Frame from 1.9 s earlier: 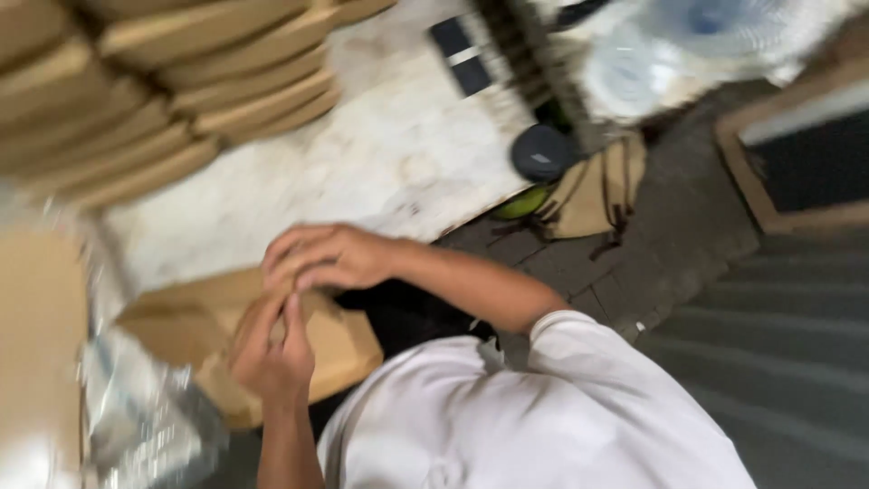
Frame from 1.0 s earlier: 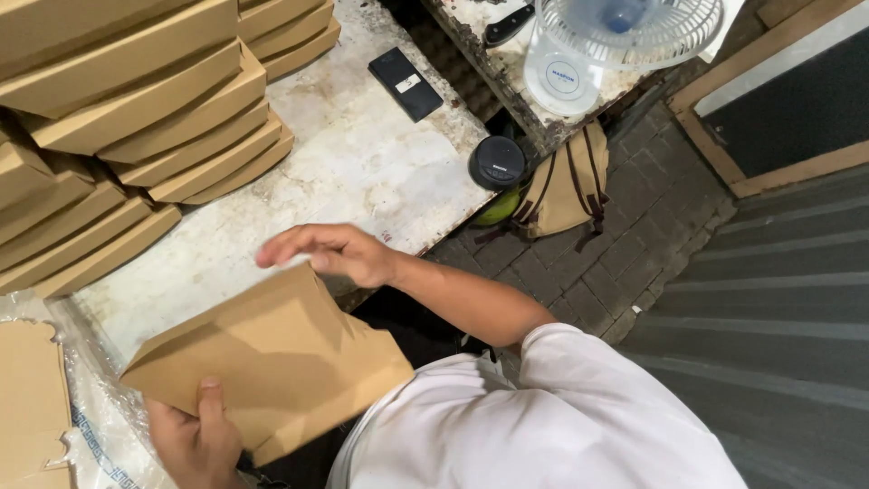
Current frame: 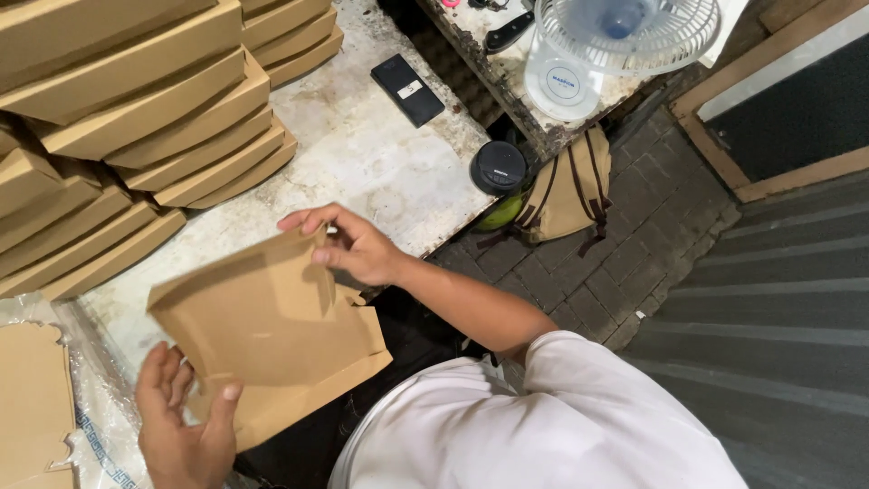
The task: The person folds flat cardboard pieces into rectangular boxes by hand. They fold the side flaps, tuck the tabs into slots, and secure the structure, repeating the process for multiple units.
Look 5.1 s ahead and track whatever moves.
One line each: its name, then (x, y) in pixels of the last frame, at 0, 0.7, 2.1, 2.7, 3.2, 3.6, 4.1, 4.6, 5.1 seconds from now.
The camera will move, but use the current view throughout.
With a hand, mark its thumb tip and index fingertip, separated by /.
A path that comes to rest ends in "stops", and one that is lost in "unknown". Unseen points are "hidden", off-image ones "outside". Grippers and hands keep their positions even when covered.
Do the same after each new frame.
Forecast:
brown cardboard box: (265, 333) (244, 333) (293, 342) (236, 361) (220, 341) (208, 346) (194, 354) (188, 352) (177, 360)
left hand: (230, 383)/(157, 348) (211, 371)/(198, 361) (310, 366)/(262, 339) (253, 383)/(220, 366) (290, 335)/(289, 333) (283, 341)/(264, 314) (266, 355)/(258, 353) (241, 346)/(246, 358) (247, 344)/(244, 357)
right hand: (312, 255)/(303, 236) (300, 305)/(298, 289) (347, 346)/(329, 333) (355, 289)/(352, 280) (302, 303)/(308, 285) (316, 329)/(314, 302) (314, 326)/(311, 305) (296, 316)/(305, 300) (278, 324)/(283, 310)

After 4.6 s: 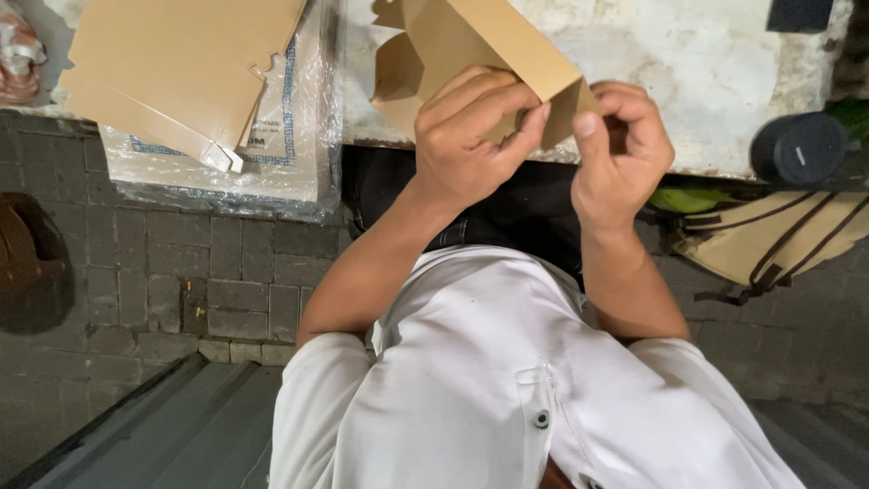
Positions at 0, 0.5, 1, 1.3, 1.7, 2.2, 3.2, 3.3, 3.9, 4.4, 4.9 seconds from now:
brown cardboard box: (482, 57) (470, 56) (451, 54) (418, 78) (463, 52) (463, 38) (468, 75) (464, 73) (421, 121) (445, 109) (412, 141)
left hand: (541, 93)/(535, 107) (535, 96)/(525, 107) (540, 103)/(529, 112) (540, 106)/(533, 118) (522, 95)/(527, 105) (532, 99)/(538, 69) (521, 133)/(509, 102) (527, 142)/(513, 105) (511, 152)/(503, 130) (475, 164)/(478, 155) (458, 171)/(458, 177)
right hand: (585, 113)/(592, 107) (578, 103)/(579, 97) (564, 101)/(565, 99) (556, 105)/(556, 88) (550, 109)/(553, 90) (566, 94)/(566, 67) (483, 146)/(522, 69) (480, 144)/(525, 65) (509, 127)/(504, 98) (495, 120)/(499, 98) (481, 185)/(467, 171)

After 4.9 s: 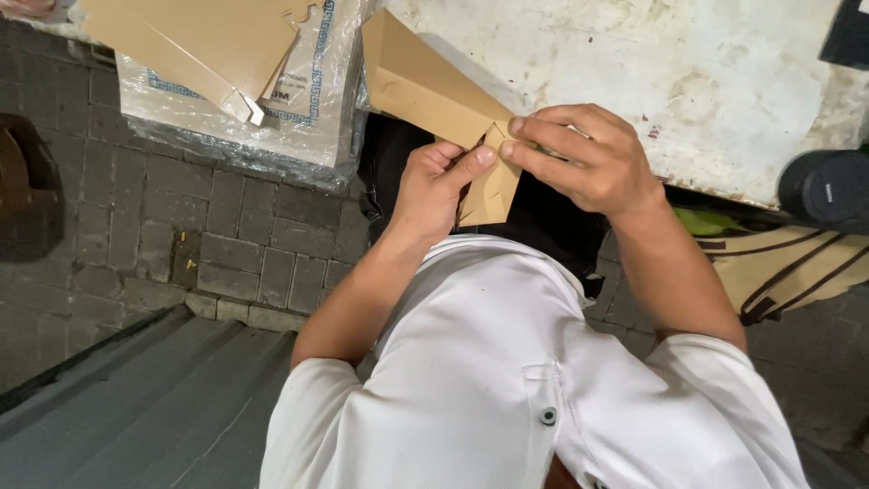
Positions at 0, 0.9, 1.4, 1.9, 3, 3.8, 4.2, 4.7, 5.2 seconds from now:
brown cardboard box: (451, 111) (456, 111) (445, 114) (555, 86) (560, 82) (573, 76) (551, 81) (563, 124) (563, 119)
left hand: (491, 151)/(488, 157) (500, 158)/(487, 151) (501, 155)/(488, 135) (464, 141)/(434, 101) (483, 130)/(459, 59) (546, 148)/(554, 103) (532, 140)/(548, 96) (508, 133)/(534, 127) (511, 143)/(528, 133)
right hand: (522, 167)/(506, 151) (523, 158)/(513, 143) (511, 146)/(507, 117) (587, 109)/(591, 81) (610, 86)/(579, 70) (552, 117)/(561, 92) (533, 159)/(546, 81) (539, 152)/(542, 167) (540, 153)/(535, 132)

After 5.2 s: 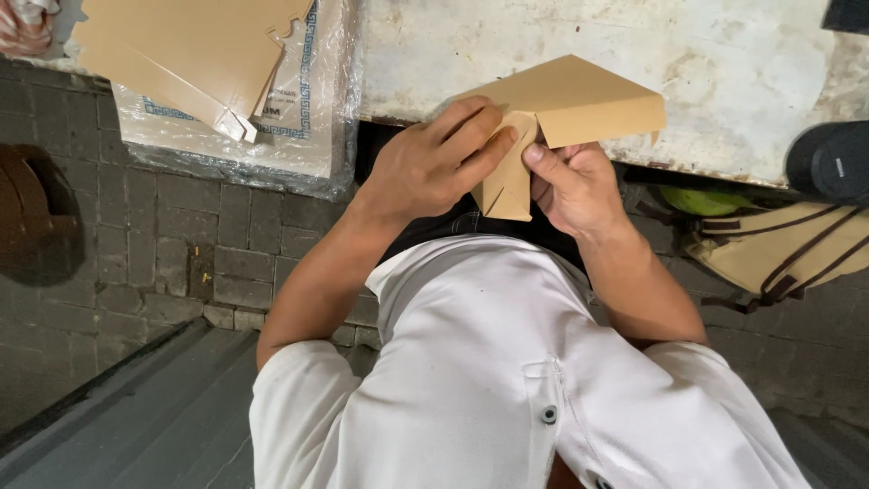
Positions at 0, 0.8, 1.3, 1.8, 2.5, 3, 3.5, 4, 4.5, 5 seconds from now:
brown cardboard box: (546, 115) (544, 100) (535, 92) (517, 92) (523, 86) (531, 102) (538, 111) (535, 94) (422, 65) (443, 63)
left hand: (490, 146)/(508, 134) (495, 156)/(501, 153) (515, 162)/(508, 66) (467, 133)/(489, 75) (519, 125)/(516, 105) (509, 118)/(512, 107) (522, 125)/(526, 117) (532, 131)/(532, 114) (347, 68)/(302, 11) (402, 152)/(374, 103)
right hand: (529, 149)/(522, 129) (536, 149)/(532, 127) (525, 160)/(494, 138) (607, 74)/(602, 80) (534, 112)/(531, 110) (532, 131)/(522, 118) (526, 125)/(523, 104) (533, 116)/(530, 83) (558, 115)/(591, 63) (476, 134)/(514, 63)

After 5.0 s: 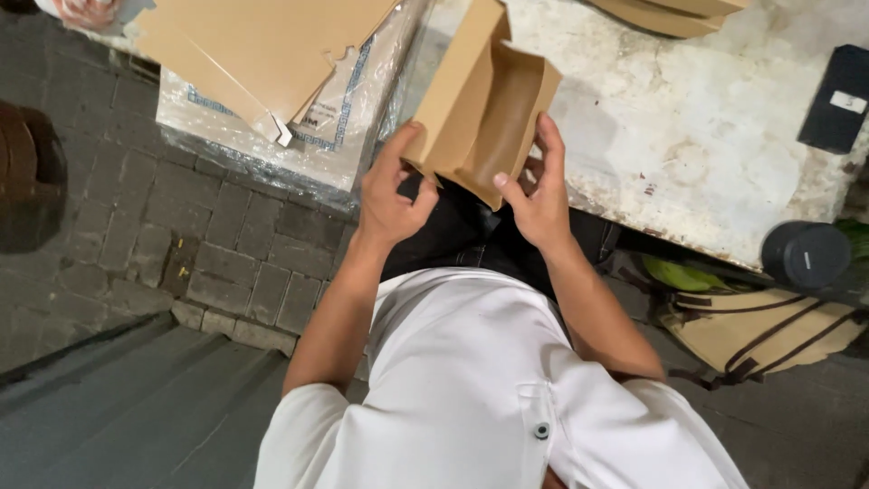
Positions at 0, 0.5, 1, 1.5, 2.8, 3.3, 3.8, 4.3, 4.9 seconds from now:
brown cardboard box: (482, 109) (524, 111) (511, 111) (508, 106) hidden outside outside outside hidden
flat die-cut cardboard sheet: (258, 41) (258, 41) (258, 41) (258, 41) (258, 41) (258, 41) (258, 41) outside outside
left hand: (431, 179)/(417, 131) (467, 189)/(476, 153) (474, 185)/(470, 149) (493, 184)/(473, 158) outside outside outside (369, 69)/(337, 21) (304, 32)/(326, 33)
right hand: (498, 176)/(542, 121) (516, 176)/(549, 124) (502, 179)/(503, 159) (519, 191)/(520, 160) (559, 152)/(553, 143) (555, 149)/(547, 137) (556, 146)/(549, 135) (556, 141)/(551, 138) (561, 148)/(553, 141)

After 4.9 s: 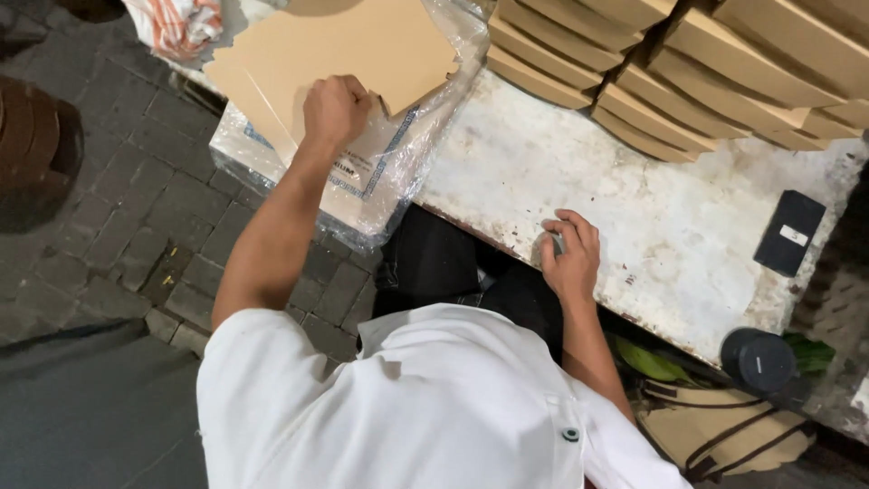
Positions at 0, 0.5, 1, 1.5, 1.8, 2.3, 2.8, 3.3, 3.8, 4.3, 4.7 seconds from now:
flat die-cut cardboard sheet: (333, 61) (375, 58) (486, 176) (524, 208) (529, 209) (525, 210) (521, 211) (523, 209) (537, 222) (543, 215) (547, 209)
left hand: (351, 100)/(368, 103) (305, 87)/(312, 88) (518, 218)/(524, 217) (444, 249)/(432, 233) (457, 237)/(457, 222) (474, 244)/(481, 233) (478, 247)/(488, 206) (448, 280)/(483, 209) (466, 250)/(497, 247) (485, 247)/(508, 241) (486, 247)/(512, 244)
right hand: (551, 234)/(545, 227) (548, 242)/(542, 233) (531, 238)/(529, 222) (588, 281)/(603, 265) (578, 281)/(589, 268) (562, 263)/(564, 247) (530, 285)/(551, 232) (555, 282)/(579, 232) (559, 296)/(572, 276) (558, 283)/(574, 263) (560, 285)/(576, 263)

